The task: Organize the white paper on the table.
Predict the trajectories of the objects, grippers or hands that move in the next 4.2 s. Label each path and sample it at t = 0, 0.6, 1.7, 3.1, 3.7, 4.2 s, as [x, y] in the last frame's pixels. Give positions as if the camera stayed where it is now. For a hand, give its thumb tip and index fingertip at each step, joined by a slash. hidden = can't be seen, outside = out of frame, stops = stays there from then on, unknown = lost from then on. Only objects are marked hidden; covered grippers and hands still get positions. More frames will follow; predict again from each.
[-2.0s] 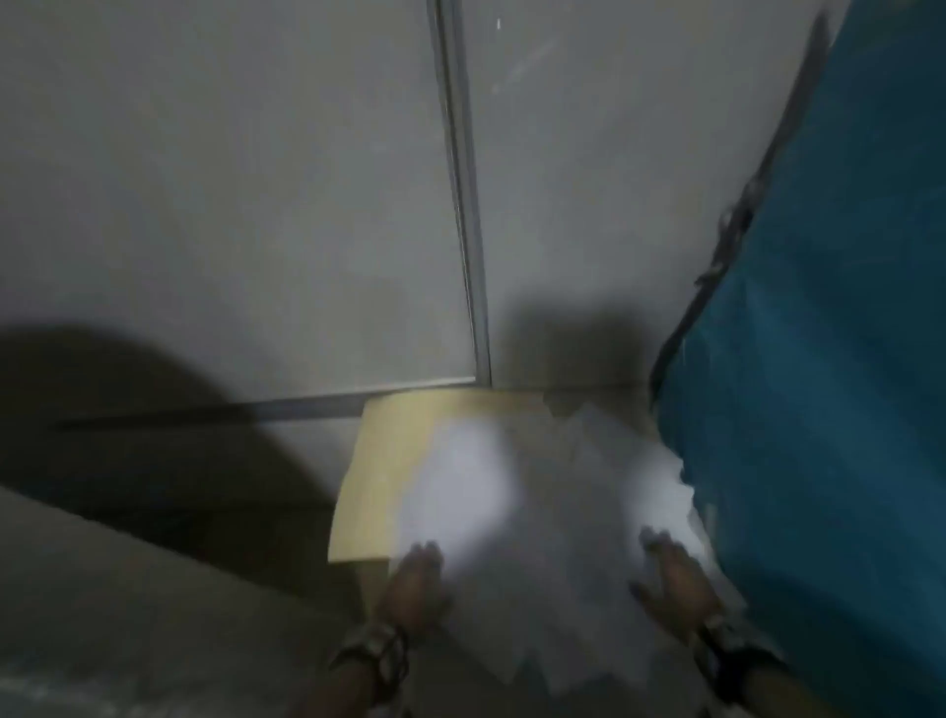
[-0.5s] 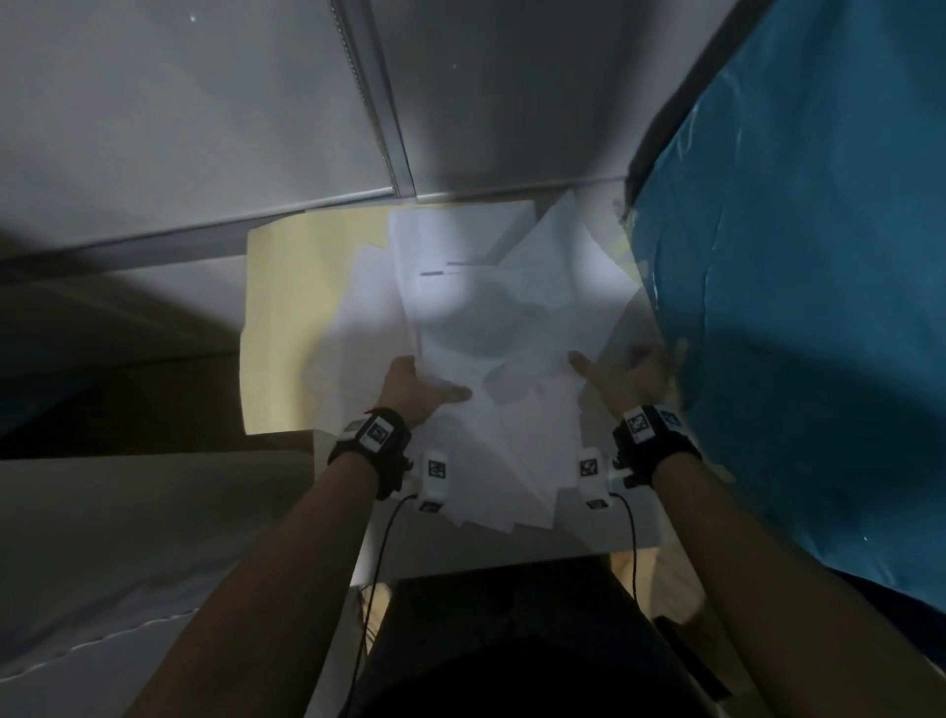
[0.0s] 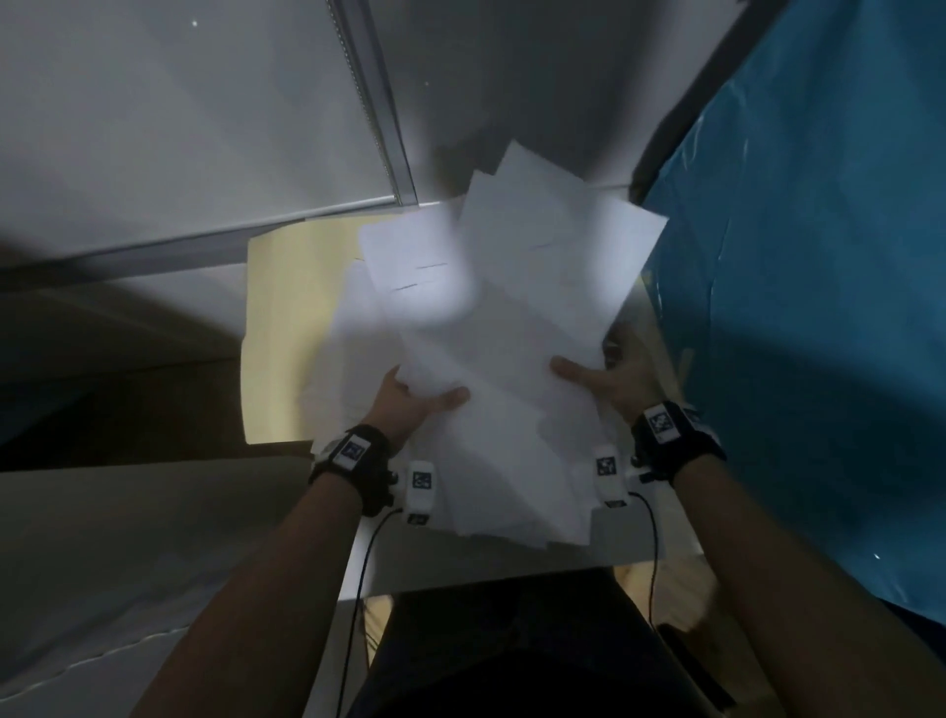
stack of white paper sheets: [506, 348] [553, 192] [472, 206] [522, 380] [505, 390] [482, 383]
left hand: [471, 396]/[450, 374] [449, 304]/[402, 286] [441, 260]/[387, 261] [440, 418]/[360, 370] [440, 379]/[420, 375] [421, 383]/[439, 384]
right hand: [555, 366]/[584, 336] [558, 288]/[580, 271] [535, 289]/[542, 261] [590, 396]/[606, 375] [575, 404]/[582, 390] [535, 362]/[544, 327]

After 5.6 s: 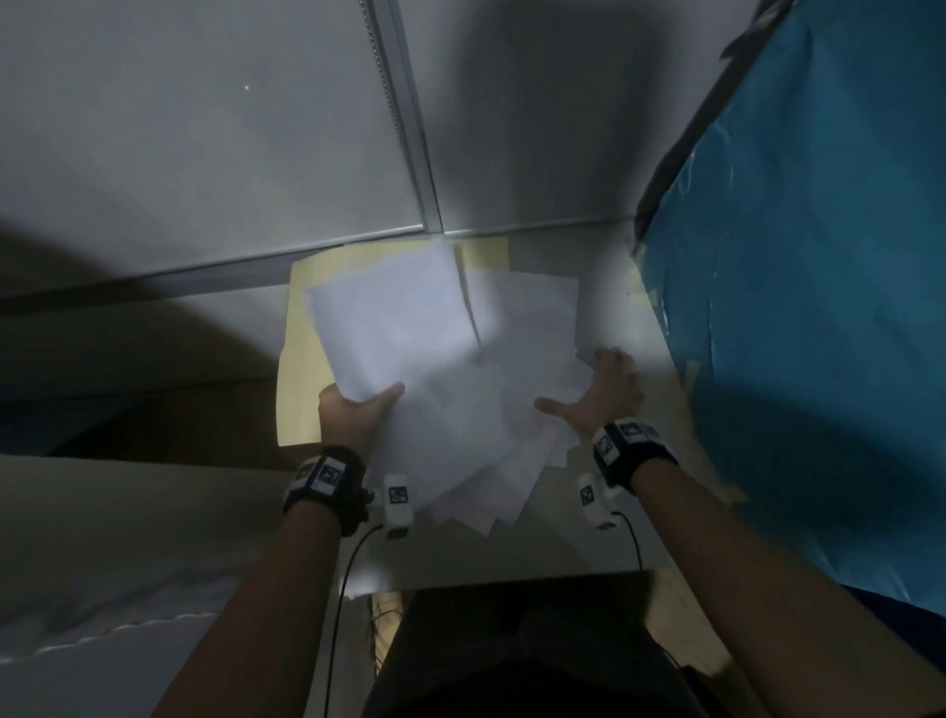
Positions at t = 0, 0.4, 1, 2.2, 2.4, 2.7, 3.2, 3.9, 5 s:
stack of white paper sheets: [443, 378] [449, 407] [464, 403] [503, 399] [508, 372] [485, 369] [483, 380] [461, 369] [462, 292]
left hand: [399, 383]/[367, 381] [400, 430]/[378, 425] [430, 438]/[405, 432] [400, 387]/[418, 396] [450, 428]/[425, 411] [444, 424]/[375, 391] [420, 431]/[351, 404] [430, 409]/[420, 396] [450, 366]/[431, 352]
right hand: [533, 403]/[590, 359] [544, 387]/[570, 345] [524, 404]/[538, 385] [596, 382]/[608, 358] [598, 347]/[610, 343] [578, 356]/[588, 350] [578, 388]/[599, 371] [540, 350]/[575, 290] [516, 315]/[527, 300]

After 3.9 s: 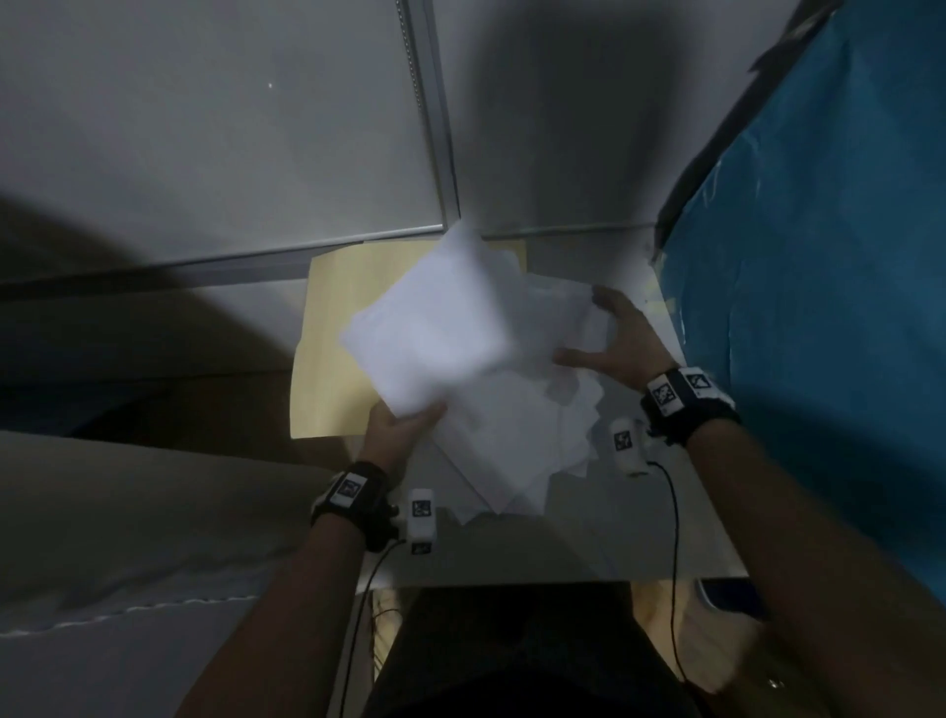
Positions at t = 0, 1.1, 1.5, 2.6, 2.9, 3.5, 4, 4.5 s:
stack of white paper sheets: [476, 370] [481, 293] [476, 326] [516, 407] [499, 408] [519, 420] [508, 425] [498, 386]
left hand: [443, 409]/[433, 395] [465, 366]/[447, 352] [448, 355]/[408, 357] [466, 443]/[441, 426] [440, 401]/[434, 408] [460, 401]/[427, 409] [482, 427]/[456, 413] [485, 404]/[465, 383]
right hand: [556, 354]/[593, 295] [534, 318]/[545, 304] [556, 359]/[574, 301] [643, 237]/[632, 238] [558, 299]/[561, 313] [597, 393]/[672, 375] [553, 373]/[589, 368] [536, 391]/[550, 364]

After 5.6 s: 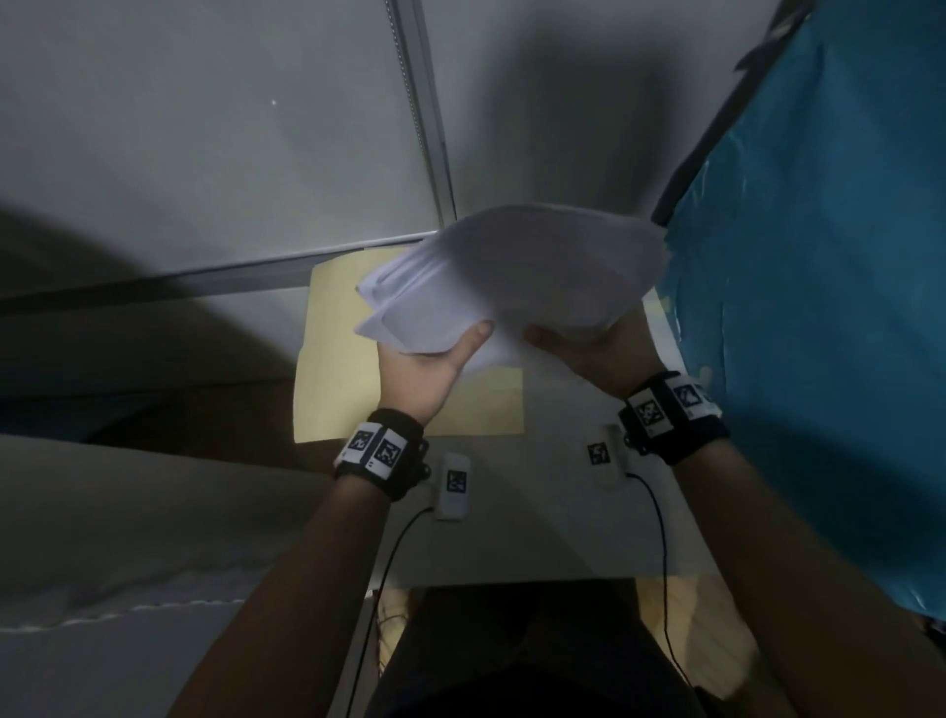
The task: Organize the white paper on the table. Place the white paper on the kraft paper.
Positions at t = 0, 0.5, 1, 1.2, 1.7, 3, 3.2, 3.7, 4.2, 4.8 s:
stack of white paper sheets: [510, 284] [513, 306] [539, 371] [523, 382] [502, 327] [524, 303] [520, 324] [553, 305] [570, 330] [577, 410]
yellow kraft paper folder: [352, 352] [352, 352] [352, 352] [352, 352] [352, 352] [352, 352] [352, 352] [413, 337] [465, 396] [501, 433]
left hand: [484, 325]/[436, 306] [488, 350]/[455, 333] [486, 341]/[401, 235] [476, 350]/[427, 347] [440, 361]/[392, 340] [494, 343]/[466, 323] [497, 369]/[466, 353] [425, 405]/[430, 343] [457, 423]/[441, 364] [498, 445]/[472, 392]
right hand: [526, 332]/[556, 287] [528, 350]/[554, 322] [588, 352]/[582, 346] [573, 370]/[584, 358] [568, 333]/[593, 307] [540, 328]/[567, 283] [535, 363]/[559, 340] [587, 331]/[596, 319] [595, 347]/[608, 328] [598, 418]/[628, 391]

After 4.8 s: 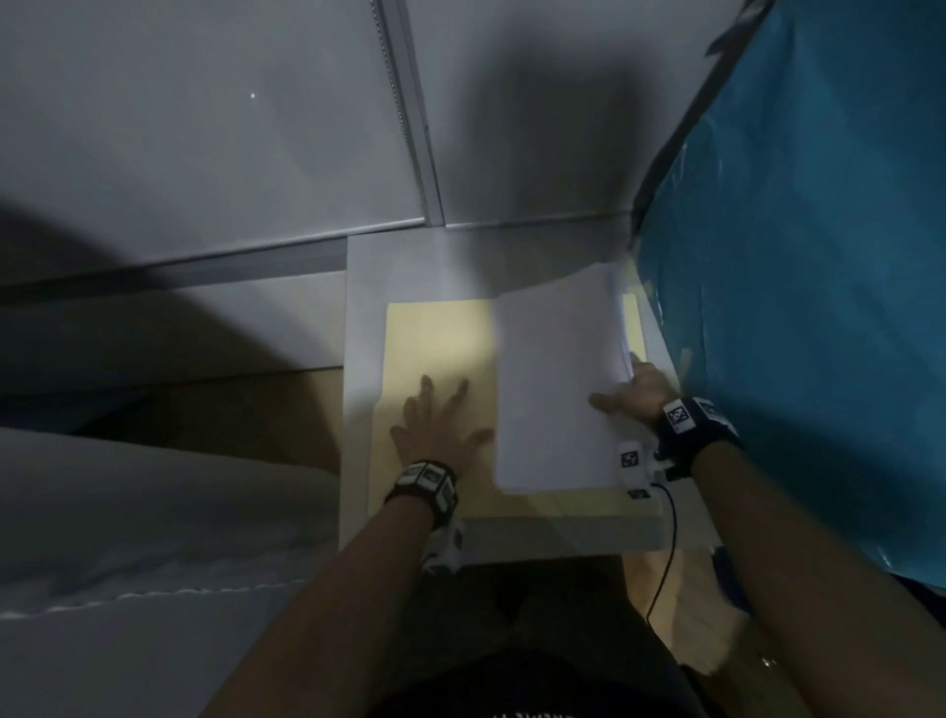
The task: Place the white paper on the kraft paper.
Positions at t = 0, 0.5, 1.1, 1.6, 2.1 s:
yellow kraft paper folder: [488, 410] [503, 403] [502, 398] [533, 393] [406, 295]
left hand: [486, 428]/[460, 377] [445, 428]/[349, 415] [433, 359]/[476, 392] [491, 454]/[450, 406] [386, 368]/[364, 351]
right hand: [584, 399]/[613, 374] [600, 376]/[649, 359] [619, 336]/[612, 374] [586, 428]/[590, 365] [479, 342]/[493, 321]

